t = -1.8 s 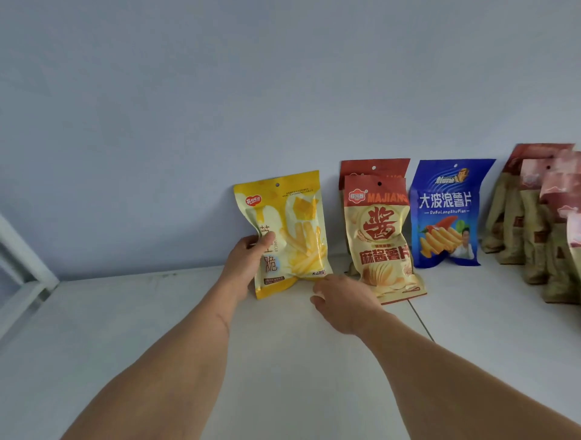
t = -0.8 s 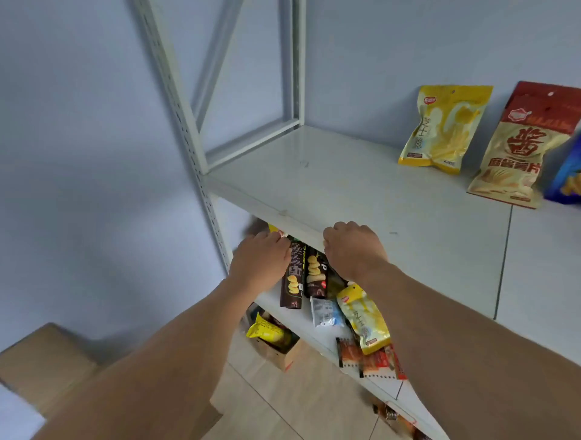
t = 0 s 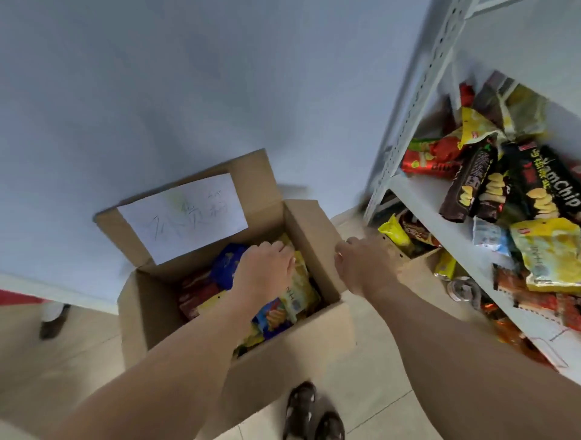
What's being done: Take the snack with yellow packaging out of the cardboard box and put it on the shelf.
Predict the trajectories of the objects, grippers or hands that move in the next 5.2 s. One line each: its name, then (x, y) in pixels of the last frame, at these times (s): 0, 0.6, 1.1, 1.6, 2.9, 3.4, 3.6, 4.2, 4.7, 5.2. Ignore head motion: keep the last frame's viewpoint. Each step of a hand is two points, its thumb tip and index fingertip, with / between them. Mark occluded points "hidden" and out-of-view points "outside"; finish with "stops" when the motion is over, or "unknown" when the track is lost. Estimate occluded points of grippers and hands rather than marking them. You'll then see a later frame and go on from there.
yellow cheese snack bag: (300, 287) (300, 287) (292, 291) (288, 294) outside outside outside outside outside outside
blue wavy chips bag: (271, 316) (271, 316) (267, 311) (256, 312) (528, 237) outside outside outside outside outside
left hand: (292, 257)/(283, 261) (254, 293)/(244, 293) (271, 310)/(262, 311) (262, 316)/(261, 314) (528, 245)/(524, 244) outside outside outside outside outside
right hand: (337, 248)/(339, 247) (283, 277)/(293, 272) (287, 280)/(307, 281) (285, 280)/(291, 280) outside outside outside outside outside outside

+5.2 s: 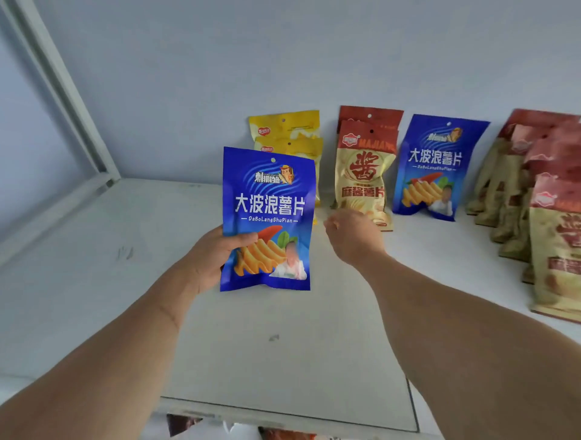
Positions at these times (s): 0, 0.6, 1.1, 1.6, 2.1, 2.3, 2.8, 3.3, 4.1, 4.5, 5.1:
blue wavy chips bag: (268, 220) (394, 207) (413, 184) (413, 188) (415, 146) stops
left hand: (259, 237)/(262, 228) (411, 226)/(404, 218) (427, 189)/(419, 187) (435, 188)/(406, 180) (428, 326)/(412, 319) outside unknown
right hand: (331, 217)/(331, 225) (472, 260)/(467, 263) (453, 232)/(454, 239) (442, 231)/(444, 238) (487, 314)/(475, 305) outside/(461, 422) outside unknown

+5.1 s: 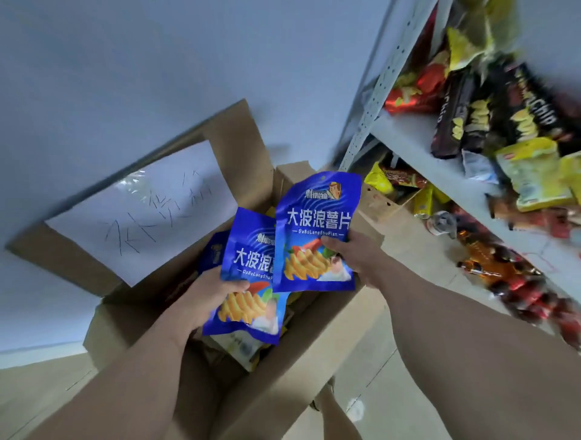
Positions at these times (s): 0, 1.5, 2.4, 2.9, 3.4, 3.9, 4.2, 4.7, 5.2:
blue wavy chips bag: (316, 232) outside outside outside outside outside outside outside hidden
blue wavy chips bag: (251, 275) outside outside outside outside outside outside outside outside
left hand: (252, 287)/(251, 278) outside outside outside outside outside outside outside outside
right hand: (320, 240)/(322, 236) outside outside outside outside outside outside outside outside

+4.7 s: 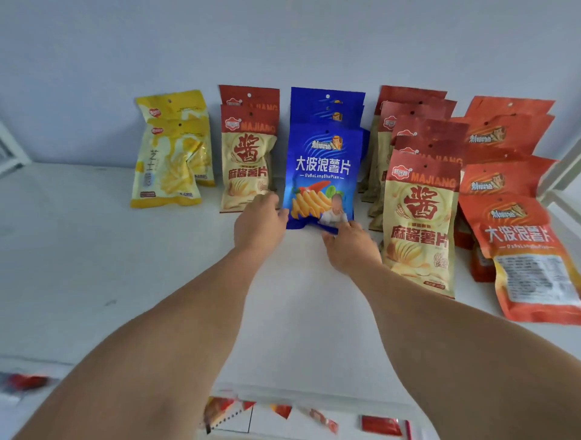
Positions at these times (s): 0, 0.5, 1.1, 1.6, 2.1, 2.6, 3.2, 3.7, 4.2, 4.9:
blue wavy chips bag: hidden hidden outside outside outside outside outside hidden hidden (321, 263)
yellow cheese snack bag: hidden hidden outside outside outside outside hidden hidden hidden (195, 407)
left hand: (284, 205)/(275, 198) outside unknown
right hand: (325, 229)/(339, 222) (265, 401)/(256, 388) unknown

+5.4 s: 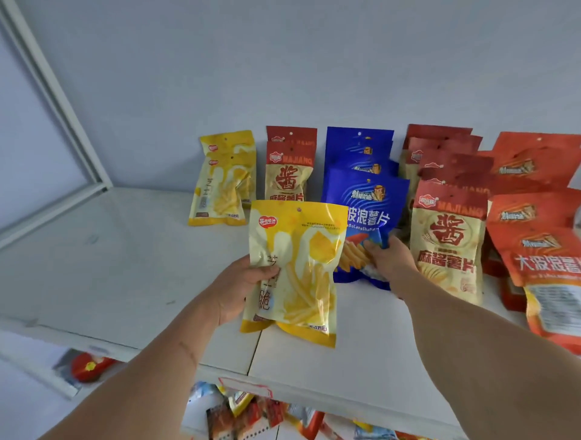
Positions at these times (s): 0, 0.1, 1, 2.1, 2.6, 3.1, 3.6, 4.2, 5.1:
blue wavy chips bag: (365, 227) (365, 225) (354, 222) stops
yellow cheese snack bag: (295, 269) (295, 264) (206, 235) (211, 188) (206, 202) stops
left hand: (277, 271)/(283, 261) (279, 266)/(283, 256) (197, 239)/(204, 229) (210, 191)/(207, 190) (143, 253)/(145, 249) outside unknown
right hand: (367, 238)/(374, 238) (366, 236)/(373, 236) (270, 235)/(276, 238) (219, 230)/(233, 225) (197, 261)/(211, 253) outside outside outside outside

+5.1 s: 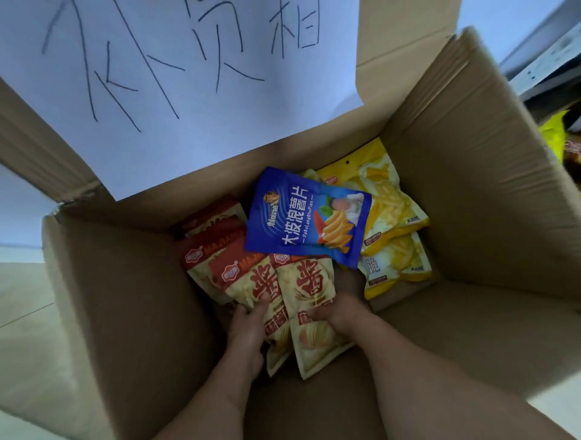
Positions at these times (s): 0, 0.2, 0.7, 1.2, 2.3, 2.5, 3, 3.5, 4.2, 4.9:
red and cream chips bag: (311, 304) (328, 315) hidden hidden hidden hidden hidden hidden hidden hidden
left hand: (267, 291)/(260, 291) (271, 274)/(262, 273) (491, 311)/(466, 277) unknown
right hand: (303, 314)/(317, 293) (320, 321)/(329, 304) unknown

